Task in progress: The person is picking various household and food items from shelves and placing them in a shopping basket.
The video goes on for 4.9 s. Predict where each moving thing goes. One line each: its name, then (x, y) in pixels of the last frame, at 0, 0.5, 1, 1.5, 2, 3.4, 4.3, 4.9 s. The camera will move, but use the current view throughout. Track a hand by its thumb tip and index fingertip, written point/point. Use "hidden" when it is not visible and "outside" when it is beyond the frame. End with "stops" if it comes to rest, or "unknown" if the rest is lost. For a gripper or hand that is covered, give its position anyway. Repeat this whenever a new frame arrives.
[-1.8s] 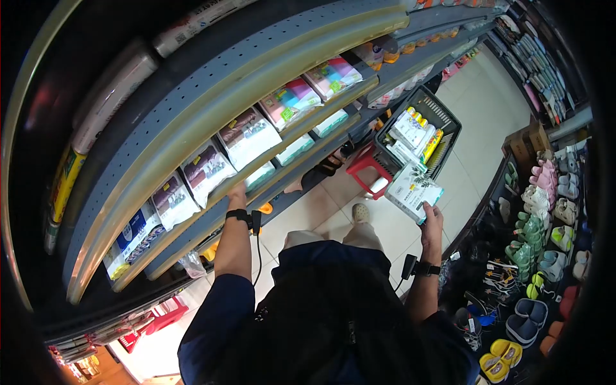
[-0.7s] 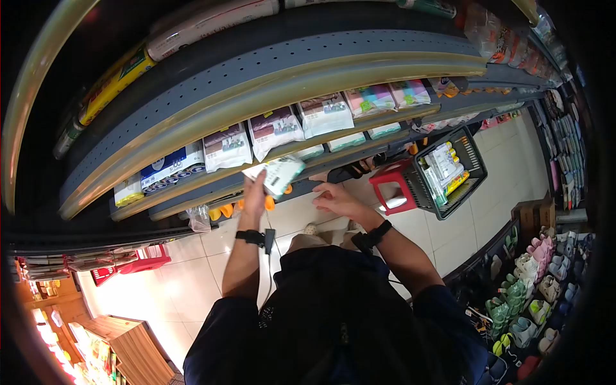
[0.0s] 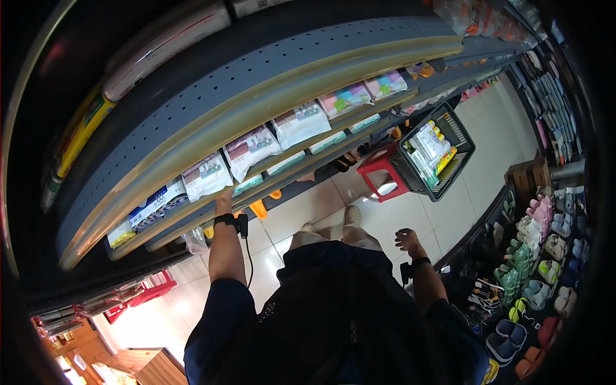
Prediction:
white and purple tissue pack: (428, 142) (428, 142) (428, 142) (428, 142) (430, 135) (389, 164) (327, 243) (276, 311)
white and purple tissue pack: hidden hidden hidden hidden hidden (415, 143) (445, 151) (389, 194)
left hand: (231, 182)/(230, 181) (237, 197)/(233, 187) (277, 204)/(275, 200) (333, 193)/(325, 188) (356, 185)/(346, 182) (382, 169)/(370, 164) (311, 255)/(309, 242) (274, 313)/(265, 306)
right hand: (395, 230)/(395, 230) (393, 230)/(393, 231) (415, 191)/(413, 191) (427, 153)/(425, 154) (429, 142)/(424, 146) (423, 148)/(418, 151) (453, 152)/(452, 150) (401, 193)/(404, 179)

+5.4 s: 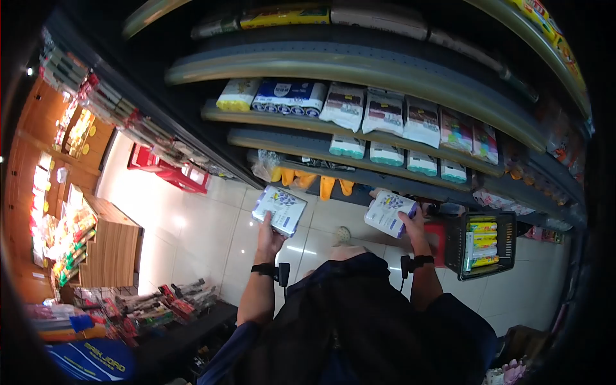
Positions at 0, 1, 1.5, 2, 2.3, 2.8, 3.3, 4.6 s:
white and purple tissue pack: (279, 209) (299, 140) (301, 139) (297, 132) (283, 122) stops
white and purple tissue pack: (390, 213) (369, 242) (347, 254) (335, 207) (307, 158) (264, 136) (262, 138) (250, 137)
left hand: (269, 210)/(276, 204) (294, 122)/(297, 123) (293, 124)/(293, 121) (287, 125)/(289, 123) (279, 142)/(288, 144) (249, 112)/(252, 112) (255, 114)/(254, 110) (271, 128)/(264, 116)
right hand: (401, 211)/(409, 201) (373, 239)/(390, 239) (348, 252)/(365, 257) (333, 202)/(355, 205) (300, 152)/(320, 155) (284, 163)/(292, 163) (318, 209)/(323, 212) (324, 210)/(330, 212)

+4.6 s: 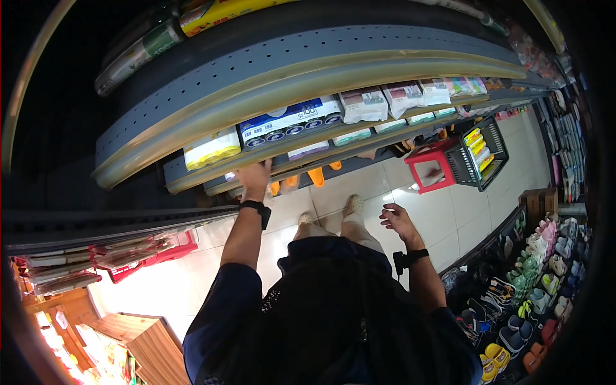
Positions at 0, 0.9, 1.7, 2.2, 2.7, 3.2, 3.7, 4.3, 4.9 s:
white and green tissue pack: (390, 126) (390, 126) (390, 126) (390, 126) (390, 126) (389, 125) (380, 129) (375, 132) (382, 125)
white and purple tissue pack: (308, 150) (301, 149) (295, 152) stops
left hand: (273, 155)/(253, 145) (314, 146)/(296, 133) (366, 131)/(349, 124) (368, 133)/(348, 126) (356, 136)/(339, 128) (334, 197)/(319, 194) (320, 214)/(309, 213) (330, 137)/(326, 139) (331, 138)/(319, 137)
right hand: (383, 209)/(383, 205) (400, 212)/(400, 208) (413, 203)/(412, 198) (426, 177)/(426, 173) (412, 148)/(412, 140) (389, 123)/(391, 115) (375, 125)/(382, 117) (369, 125)/(377, 116) (394, 119)/(399, 111)

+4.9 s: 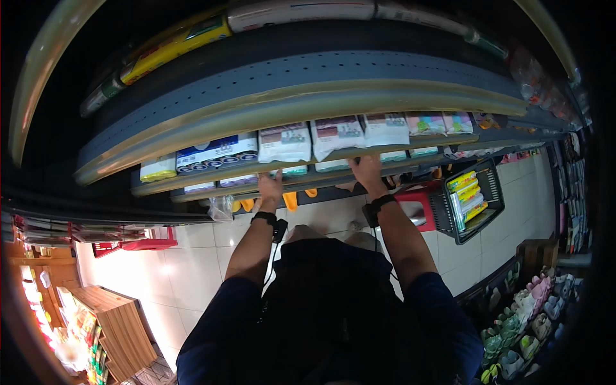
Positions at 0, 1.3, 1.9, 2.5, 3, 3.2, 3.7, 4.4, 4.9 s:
white and green plastic bag roll: (457, 211) (457, 211) (457, 211) (457, 211) (457, 211) (457, 211) (450, 203) (465, 201) (456, 212)
left hand: (280, 169)/(270, 166) (285, 233)/(277, 235) (304, 237)/(297, 239) (319, 245)/(313, 244) (340, 260)/(334, 258) (349, 257)/(341, 255) (397, 250)/(384, 247) (438, 224)/(424, 219) (457, 202)/(450, 202)
right hand: (349, 155)/(358, 146) (414, 144)/(423, 133) (420, 157)/(431, 143) (423, 225)/(423, 219) (439, 250)/(438, 243) (448, 241)/(447, 235) (454, 212)/(456, 205) (468, 210)/(461, 205) (448, 203)/(448, 196)

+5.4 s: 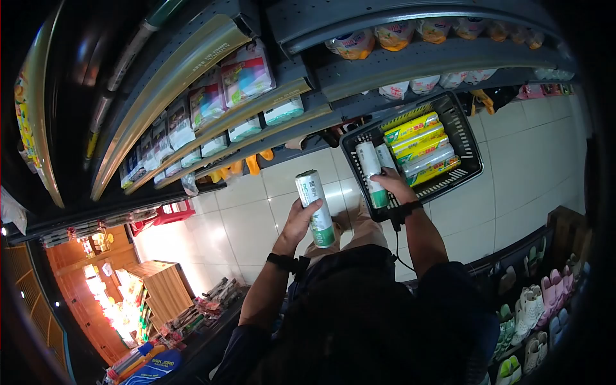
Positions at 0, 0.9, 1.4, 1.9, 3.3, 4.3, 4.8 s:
white and green plastic bag roll: (315, 208) (292, 216) (257, 222) (215, 242) (115, 247) (96, 226) (89, 220)
white and green plastic bag roll: (372, 174) (302, 199) (268, 207) (225, 222) (116, 227) (96, 209) (87, 203)
white and green plastic bag roll: (387, 162) (386, 162) (394, 154) (339, 171) (99, 230) (80, 179) (79, 178)
left hand: (319, 199)/(320, 193) (284, 208)/(289, 194) (243, 216)/(253, 203) (200, 240)/(209, 225) (105, 258)/(107, 239) (88, 234)/(88, 220) (81, 229)/(80, 213)
right hand: (372, 177)/(375, 171) (383, 168)/(389, 163) (394, 158)/(400, 159) (342, 193)/(352, 173) (110, 235)/(100, 219) (84, 177)/(78, 166) (85, 222)/(80, 208)

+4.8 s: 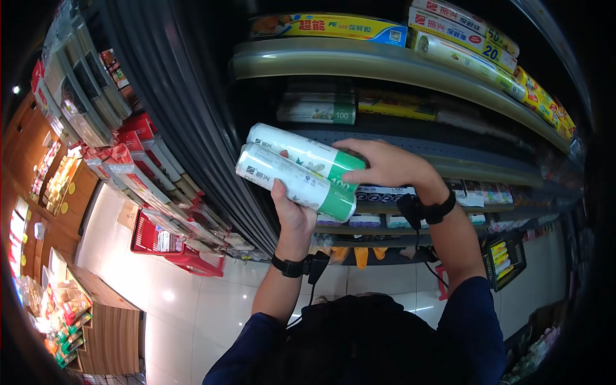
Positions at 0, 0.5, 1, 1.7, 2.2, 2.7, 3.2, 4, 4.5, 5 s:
white and green plastic bag roll: (295, 182) (293, 172) (293, 168) (324, 91) (316, 88) (313, 86) (313, 86) (313, 86) hidden hidden
white and green plastic bag roll: (306, 154) (309, 128) (317, 129) (315, 124) (315, 124) (315, 124) (315, 124) (315, 124) hidden hidden
left hand: (273, 177)/(289, 148) (280, 161)/(283, 141) (269, 157)/(282, 145) (311, 156)/(312, 143) (302, 200)/(310, 192) (304, 207)/(313, 199) (350, 214)/(357, 211) (486, 235)/(484, 237) (494, 234)/(491, 233) (494, 218)/(490, 217)
right hand: (345, 176)/(335, 145) (347, 121)/(348, 112) (358, 129)/(362, 107) (355, 104)/(358, 80) (348, 92)/(353, 80) (353, 86)/(356, 72) (438, 200)/(436, 190) (494, 300)/(496, 296) (502, 288)/(503, 287) (503, 257)/(503, 257)

